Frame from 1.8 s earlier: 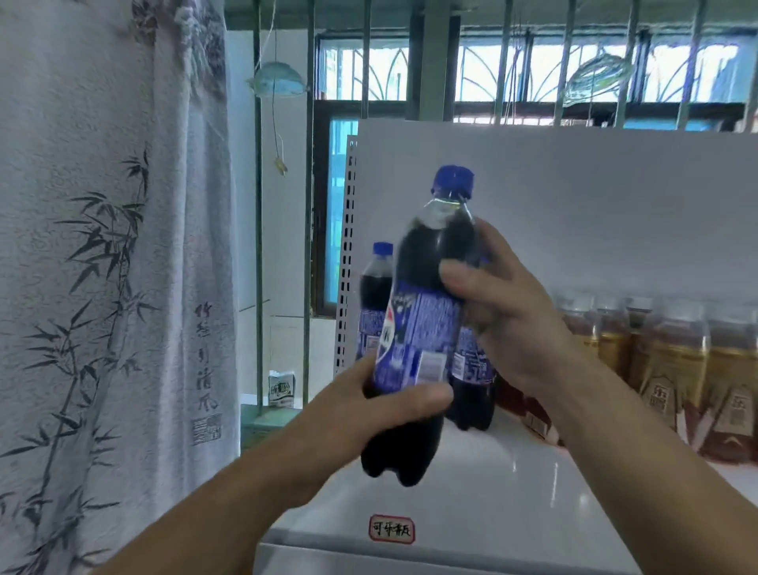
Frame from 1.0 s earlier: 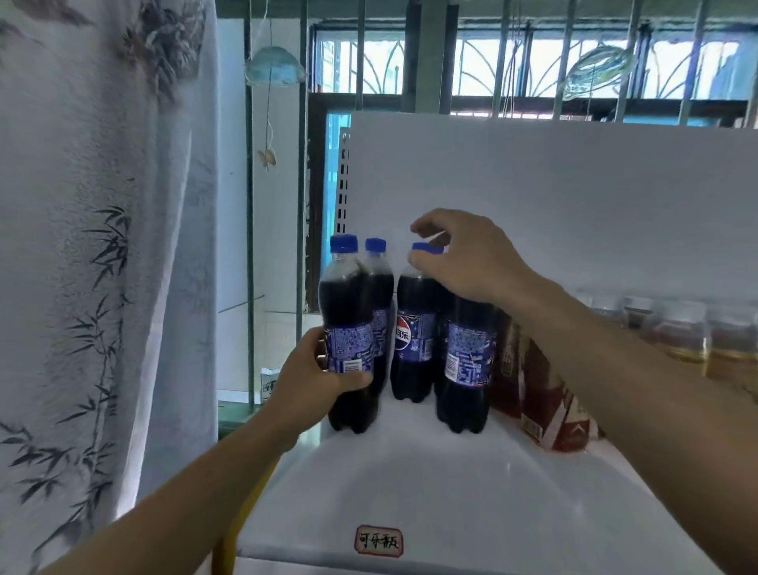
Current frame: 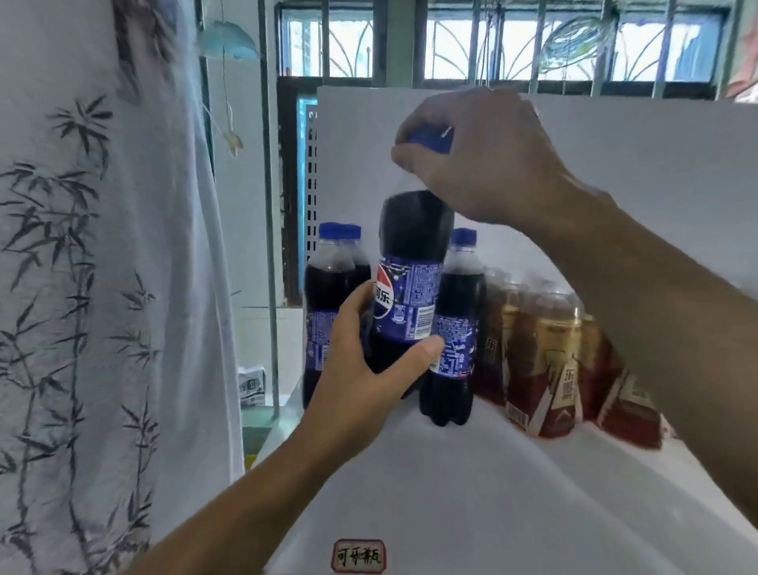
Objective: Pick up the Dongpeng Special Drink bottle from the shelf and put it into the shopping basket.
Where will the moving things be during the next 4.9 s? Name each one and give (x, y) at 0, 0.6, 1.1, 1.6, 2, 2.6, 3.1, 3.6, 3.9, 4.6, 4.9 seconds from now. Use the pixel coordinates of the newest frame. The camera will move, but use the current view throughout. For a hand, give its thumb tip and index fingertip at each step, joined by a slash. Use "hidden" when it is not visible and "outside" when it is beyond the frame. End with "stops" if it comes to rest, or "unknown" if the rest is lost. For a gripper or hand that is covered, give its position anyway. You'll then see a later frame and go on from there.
Pepsi bottle with blue cap: (410, 273) (477, 320) (482, 323) (457, 339) (448, 328) (436, 305) (449, 299) (426, 308) (393, 299) (319, 342) (327, 345)
Pepsi bottle with blue cap: hidden (437, 307) (437, 307) (437, 307) hidden hidden hidden hidden hidden (398, 308) (401, 305)
left hand: (440, 341)/(390, 273) (516, 392)/(486, 368) (494, 376)/(505, 384) (438, 348)/(520, 387) (413, 340)/(493, 373) (462, 339)/(461, 341) unknown
right hand: (389, 141)/(390, 136) (467, 185)/(469, 195) (481, 180)/(473, 194) (465, 202)/(444, 215) (448, 203)/(443, 206) (415, 219)/(443, 189) (470, 161)/(430, 216) (407, 235)/(406, 171) (351, 324)/(369, 195) (380, 240)/(379, 229) (393, 241)/(393, 245)

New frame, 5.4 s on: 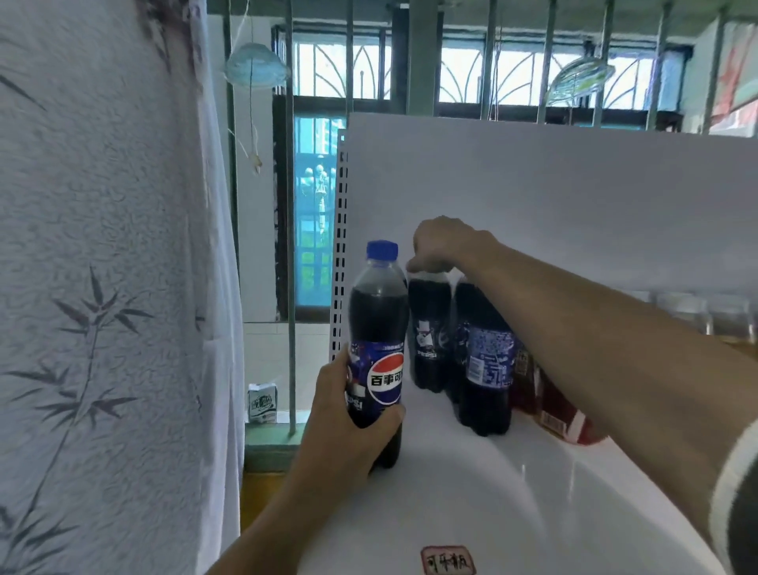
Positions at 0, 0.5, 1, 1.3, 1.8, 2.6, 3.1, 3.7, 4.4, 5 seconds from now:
Pepsi bottle with blue cap: (430, 322) (444, 316) (525, 361) (572, 321) (658, 321) (642, 338) (621, 340) (648, 369) (701, 364) (613, 365)
left hand: (400, 412)/(364, 347) (406, 379)/(355, 313) (584, 425)/(519, 358) (640, 363)/(590, 352) (662, 385)/(619, 368) (617, 372)/(612, 392) (611, 378)/(630, 396) (735, 388)/(737, 429) outside (688, 461)/(608, 353)
right hand: (409, 265)/(426, 261) (418, 229)/(436, 225) (500, 214)/(507, 226) (647, 266)/(544, 244) outside/(647, 250) (714, 278)/(655, 259) (680, 286)/(650, 262) (708, 263)/(613, 270) (734, 237)/(664, 273) (645, 332)/(654, 249)

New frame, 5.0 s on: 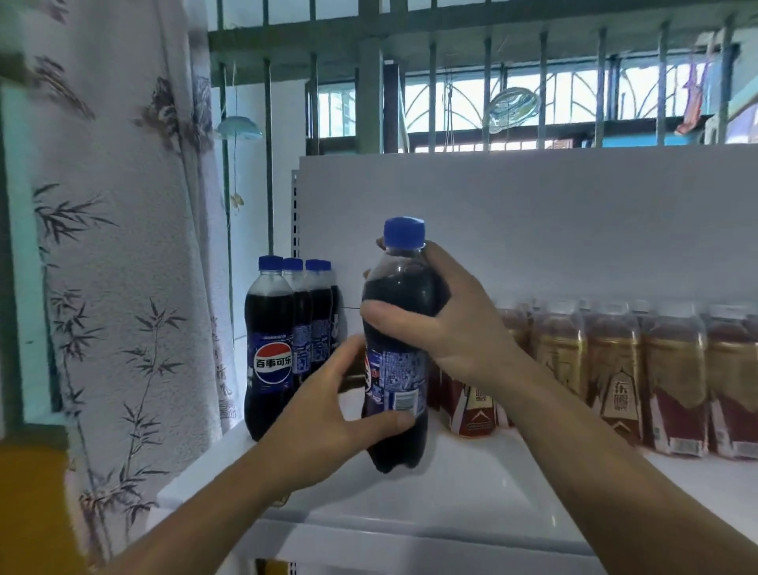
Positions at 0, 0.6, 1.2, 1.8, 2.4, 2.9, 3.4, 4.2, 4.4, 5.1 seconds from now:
Pepsi bottle with blue cap: (398, 346) (332, 351) (333, 343) (353, 327) stops
Pepsi bottle with blue cap: (385, 327) (385, 327) (385, 327) (385, 327) (385, 327) (379, 339) (390, 335) (436, 316) (443, 319) (439, 325)
left hand: (416, 417)/(394, 336) (290, 375)/(260, 321) (294, 359)/(262, 309) (294, 360)/(265, 311) (297, 365)/(256, 302) (283, 337)/(256, 275) (415, 369)/(384, 330) (423, 334)/(449, 351) (422, 333)/(452, 350) (410, 341)/(456, 373)
right hand: (362, 311)/(381, 251) (299, 304)/(333, 274) (314, 269)/(324, 259) (344, 269)/(344, 270) (347, 268)/(349, 269) (357, 269)/(383, 261) (395, 261)/(397, 254) (437, 281)/(442, 257) (440, 275)/(437, 265) (448, 272)/(447, 256)

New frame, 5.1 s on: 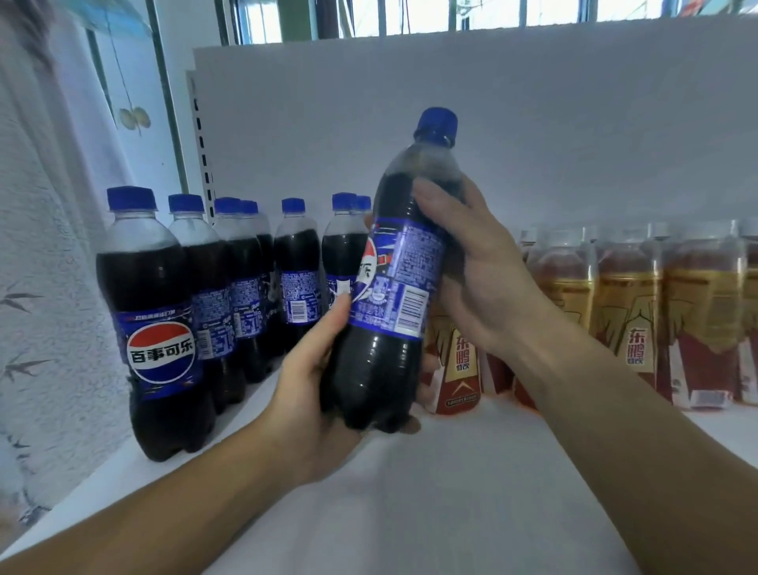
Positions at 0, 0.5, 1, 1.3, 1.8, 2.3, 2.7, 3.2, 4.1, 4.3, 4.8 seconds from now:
Pepsi bottle with blue cap: (400, 275) (405, 273) (397, 282) (389, 285) (386, 286) (387, 307) (381, 308) (366, 252) (323, 278) (311, 298) (299, 307)
left hand: (359, 303)/(431, 344) (373, 300)/(415, 307) (370, 298)/(411, 307) (348, 288)/(422, 319) (347, 289)/(392, 303) (353, 288)/(417, 332) (349, 274)/(433, 355) (276, 195)/(407, 199) (363, 351)/(317, 228) (220, 314)/(171, 203) (196, 343)/(146, 291)
right hand: (410, 189)/(408, 170) (393, 193)/(423, 156) (383, 200)/(403, 173) (389, 200)/(401, 178) (360, 223)/(398, 176) (365, 212)/(380, 201) (377, 203)/(375, 207) (385, 155)/(334, 209) (284, 290)/(307, 148) (284, 256)/(323, 174) (293, 329)/(302, 293)

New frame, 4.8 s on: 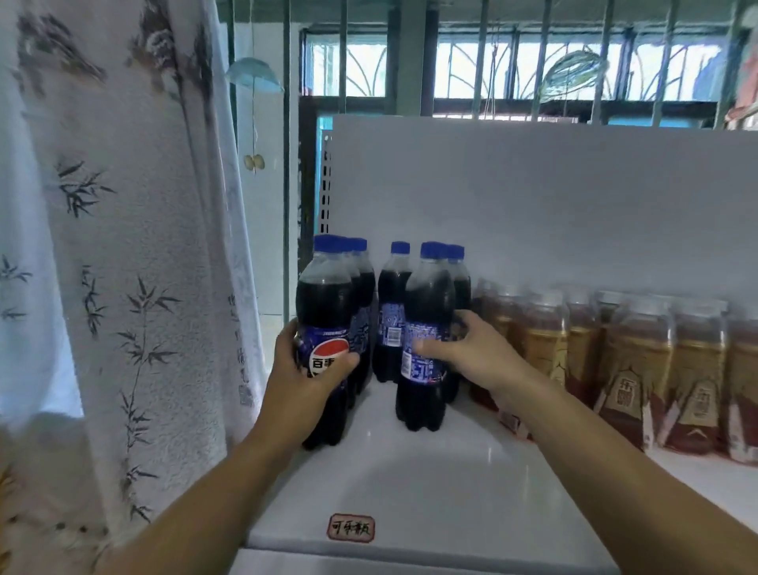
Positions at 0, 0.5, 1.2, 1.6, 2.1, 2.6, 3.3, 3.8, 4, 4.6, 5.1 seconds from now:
Pepsi bottle with blue cap: (426, 338) (389, 324) (388, 323) (390, 318) stops
Pepsi bottle with blue cap: (458, 302) (458, 302) (458, 302) (458, 302) (442, 329) (439, 334) (467, 339) (471, 336) (471, 345) (480, 340) (471, 348)
left hand: (357, 358)/(309, 311) (355, 366)/(324, 328) (355, 368)/(326, 330) (356, 366)/(317, 316) (377, 377)/(375, 314) (455, 373)/(435, 329) (488, 400)/(479, 363) (460, 342)/(474, 352) (441, 340)/(486, 375) (449, 331)/(486, 358) (442, 331)/(478, 359)
right hand: (419, 355)/(430, 327) (366, 363)/(393, 331) (374, 365)/(396, 360) (390, 341)/(405, 343) (420, 278)/(460, 256) (411, 318)/(429, 279) (461, 293)/(452, 282) (467, 285)/(478, 275) (481, 274)/(472, 273) (484, 275)/(481, 264) (468, 283)/(476, 269)

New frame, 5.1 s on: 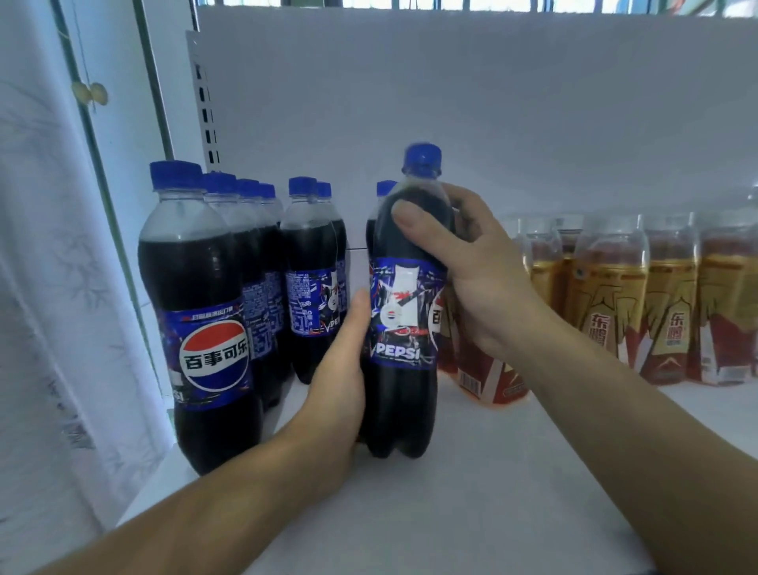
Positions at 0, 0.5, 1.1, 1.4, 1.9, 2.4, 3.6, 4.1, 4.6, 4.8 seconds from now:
Pepsi bottle with blue cap: (406, 302) (400, 321) (422, 298) (404, 314) (409, 320) (428, 303) (399, 295) (370, 306) (286, 306) (286, 307)
left hand: (373, 286)/(426, 316) (374, 287)/(446, 355) (384, 289)/(438, 325) (378, 288)/(453, 358) (388, 294)/(464, 358) (377, 290)/(459, 317) (398, 318)/(366, 201) (260, 357)/(178, 278) (258, 363)/(188, 296) (256, 363)/(141, 269)
right hand: (399, 211)/(412, 198) (406, 208)/(392, 224) (400, 202)/(406, 210) (394, 219)/(395, 223) (390, 223)/(390, 234) (413, 207)/(382, 256) (374, 259)/(395, 198) (353, 315)/(366, 248) (285, 319)/(307, 278) (294, 240)/(333, 222)

